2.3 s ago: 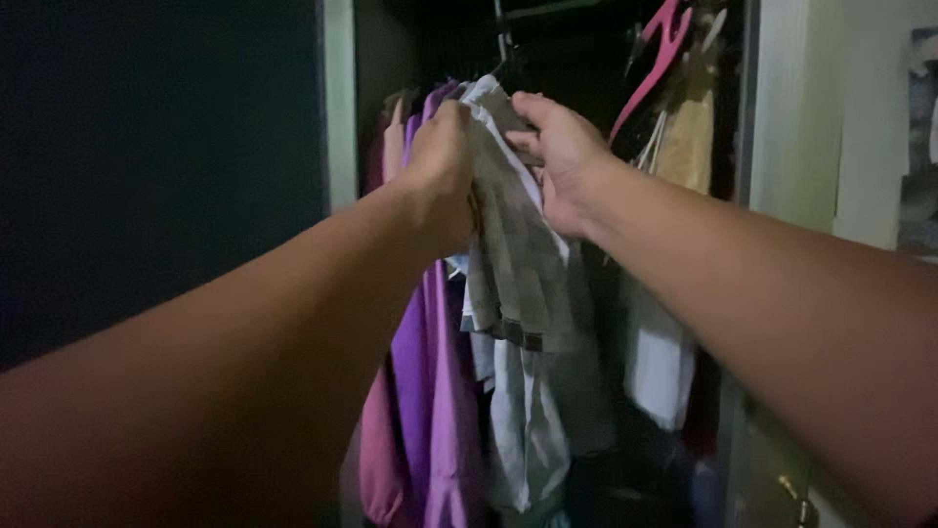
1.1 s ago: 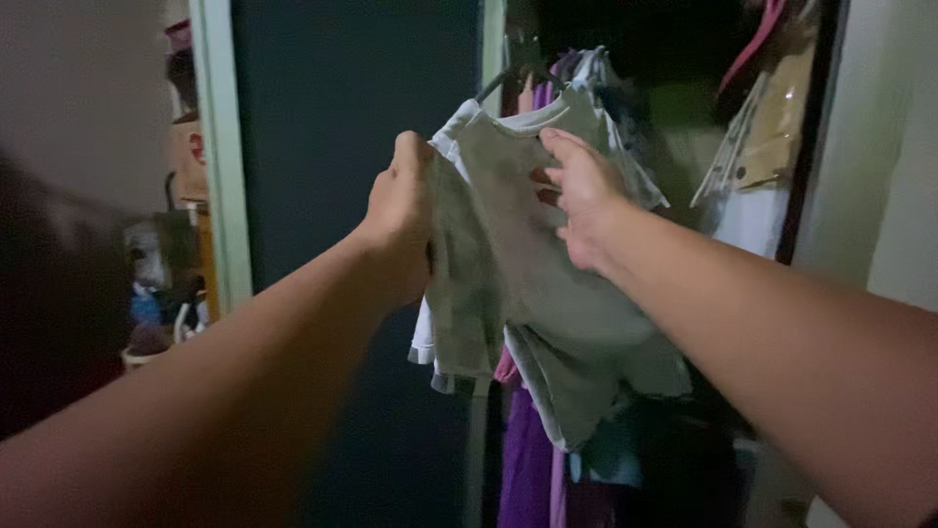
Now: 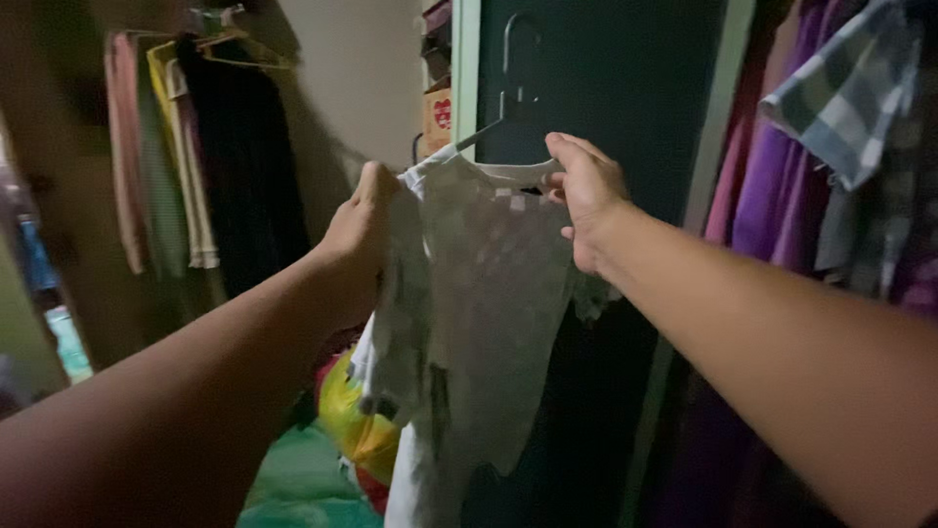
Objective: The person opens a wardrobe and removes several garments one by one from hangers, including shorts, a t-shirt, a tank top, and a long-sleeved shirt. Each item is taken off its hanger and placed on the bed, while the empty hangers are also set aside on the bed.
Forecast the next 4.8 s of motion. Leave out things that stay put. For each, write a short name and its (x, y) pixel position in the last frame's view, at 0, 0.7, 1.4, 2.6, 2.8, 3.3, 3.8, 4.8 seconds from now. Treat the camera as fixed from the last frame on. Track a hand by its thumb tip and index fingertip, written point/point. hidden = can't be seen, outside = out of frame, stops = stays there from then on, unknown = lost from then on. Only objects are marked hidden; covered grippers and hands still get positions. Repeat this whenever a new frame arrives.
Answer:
gray and white checkered t-shirt: (476, 315) (410, 401) (341, 465) outside outside outside outside outside
gray plastic hanger: (495, 139) (430, 196) (297, 280) hidden hidden outside outside outside
left hand: (395, 173)/(403, 196) (242, 248)/(271, 281) (173, 343)/(176, 335) outside unknown
right hand: (552, 143)/(556, 141) (491, 223)/(490, 213) (383, 284)/(384, 281) (87, 398)/(84, 410) (63, 418)/(58, 435) outside outside outside

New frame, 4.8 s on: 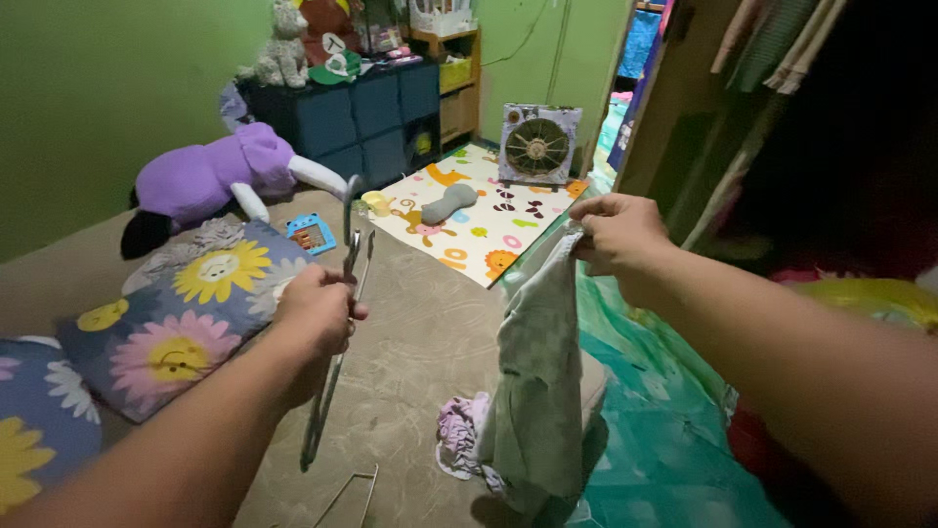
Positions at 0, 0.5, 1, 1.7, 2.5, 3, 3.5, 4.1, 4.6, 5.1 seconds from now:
gray and white checkered t-shirt: (539, 374) (511, 446) (511, 446) (511, 446) (511, 446) (511, 446) (511, 446) (511, 446) (511, 446) hidden
gray plastic hanger: (343, 330) (330, 339) (315, 387) (245, 428) outside outside outside hidden hidden hidden
left hand: (346, 293)/(353, 286) (346, 305)/(350, 299) (327, 344)/(335, 344) (234, 419)/(231, 424) (174, 351)/(180, 351) (195, 259)/(201, 262) (291, 177)/(298, 180) (456, 98)/(456, 105) (667, 77)/(646, 83) outside
right hand: (585, 222)/(572, 218) (516, 238)/(510, 235) (405, 349)/(403, 355) (331, 388)/(330, 411) (301, 293)/(319, 290) (365, 213)/(383, 218) (462, 158)/(469, 160) (668, 88)/(668, 91) outside outside

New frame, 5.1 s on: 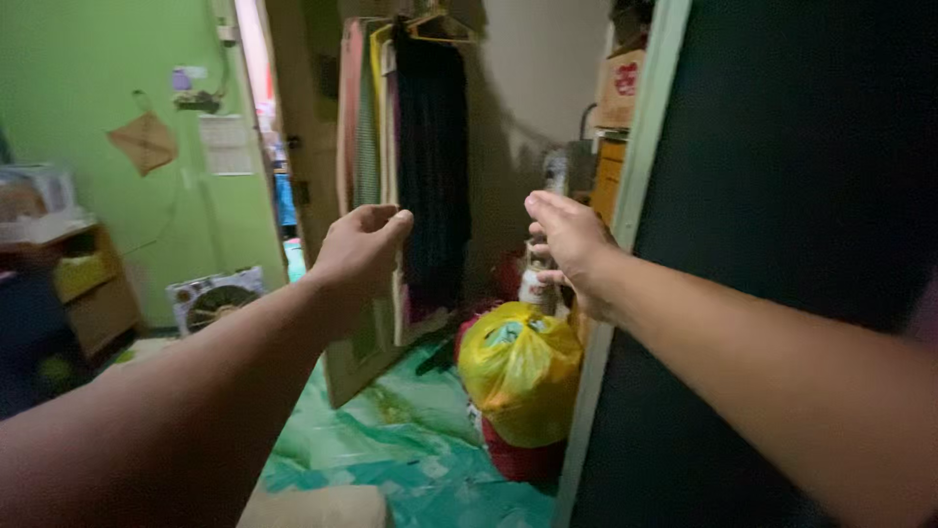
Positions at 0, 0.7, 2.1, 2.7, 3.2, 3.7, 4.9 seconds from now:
left hand: (407, 217)/(404, 217) (590, 181)/(574, 184) (889, 190)/(852, 185) outside outside outside outside
right hand: (534, 199)/(535, 197) (692, 190)/(686, 189) outside outside outside outside outside

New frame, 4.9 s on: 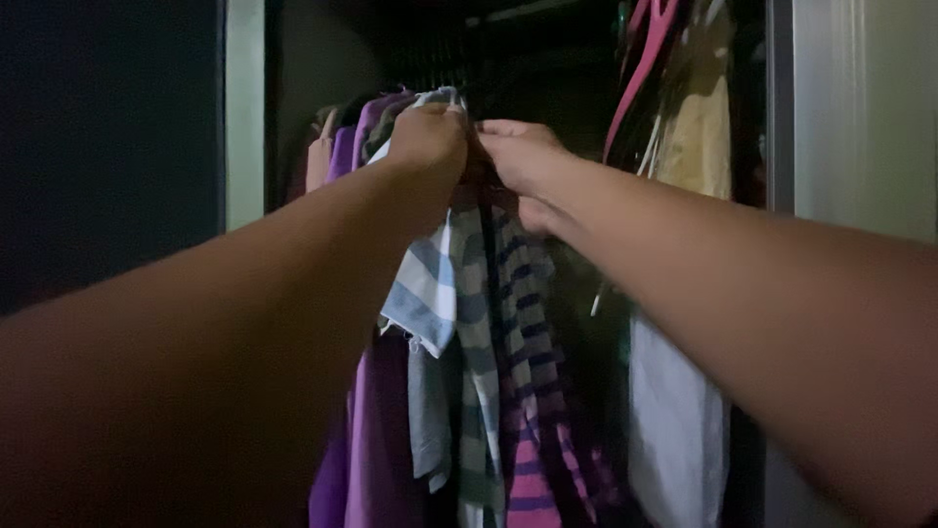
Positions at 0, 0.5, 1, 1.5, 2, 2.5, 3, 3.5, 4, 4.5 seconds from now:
blue, white and pink striped tank top: (539, 381) (536, 375) (540, 435) outside hidden hidden hidden hidden hidden hidden
gray plastic hanger: (476, 125) (470, 110) (466, 118) (399, 154) (280, 293) outside hidden hidden hidden hidden
left hand: (454, 109)/(464, 114) (453, 117)/(461, 122) (442, 152)/(469, 165) (329, 172)/(349, 161) (50, 274)/(162, 332) outside unknown
right hand: (465, 124)/(450, 126) (473, 135)/(459, 131) (458, 173)/(441, 170) (343, 239)/(347, 247) (45, 490)/(126, 374) unknown

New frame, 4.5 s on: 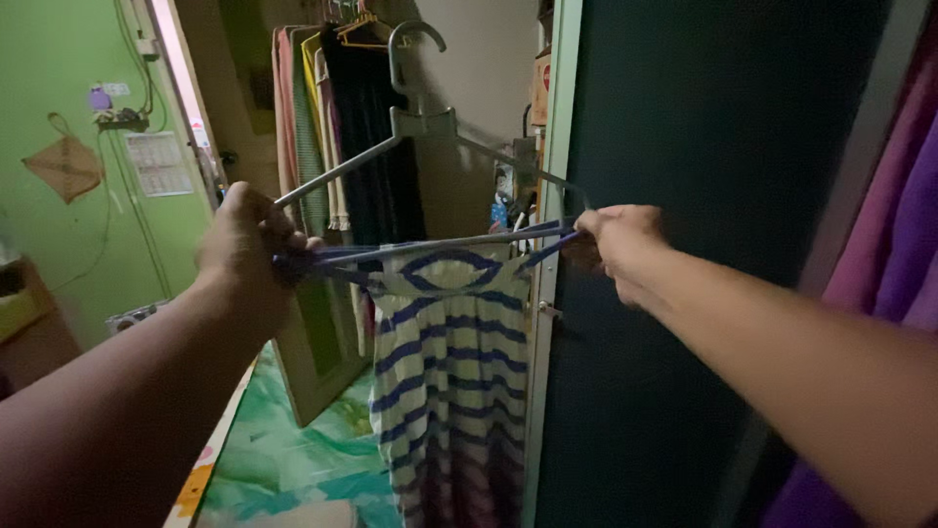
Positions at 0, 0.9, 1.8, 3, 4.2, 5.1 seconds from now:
blue, white and pink striped tank top: (451, 403) (423, 418) (317, 474) outside outside outside
gray plastic hanger: (428, 188) (277, 201) outside outside outside outside
left hand: (270, 205)/(263, 210) (204, 233)/(225, 240) (1, 315)/(34, 320) outside outside outside
right hand: (584, 223)/(577, 228) (463, 217)/(452, 225) (283, 252)/(275, 261) (189, 340)/(183, 346) (85, 410)/(82, 403) outside

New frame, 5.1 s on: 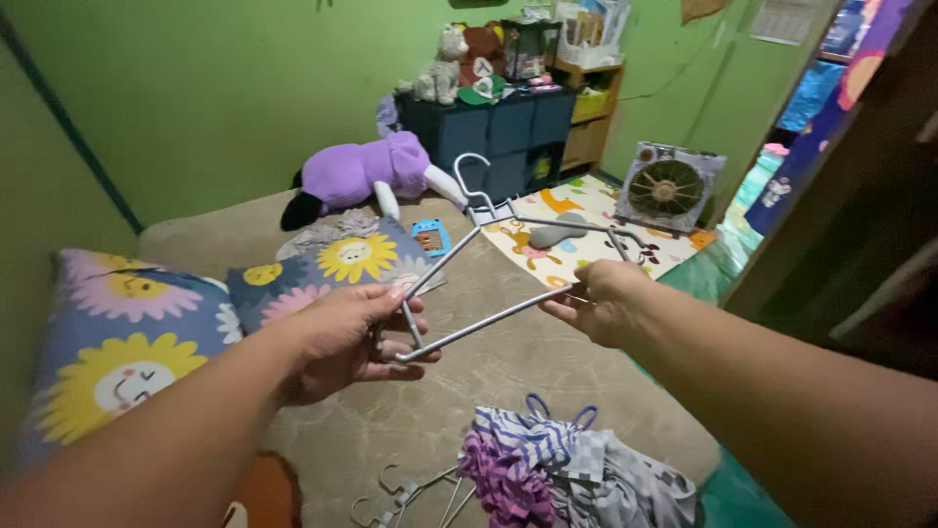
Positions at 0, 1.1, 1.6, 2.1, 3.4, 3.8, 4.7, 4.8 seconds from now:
gray plastic hanger: (501, 267) (419, 409) (405, 508) outside hidden hidden hidden hidden
left hand: (404, 287)/(419, 314) (313, 444)/(325, 443) (247, 489)/(227, 478) (245, 428)/(234, 413) (477, 214)/(467, 224) (621, 179)/(586, 177) outside outside
right hand: (582, 271)/(570, 276) (546, 366)/(546, 369) (499, 408)/(535, 387) (443, 385)/(455, 365) (695, 195)/(690, 203) (838, 189)/(811, 199) outside outside

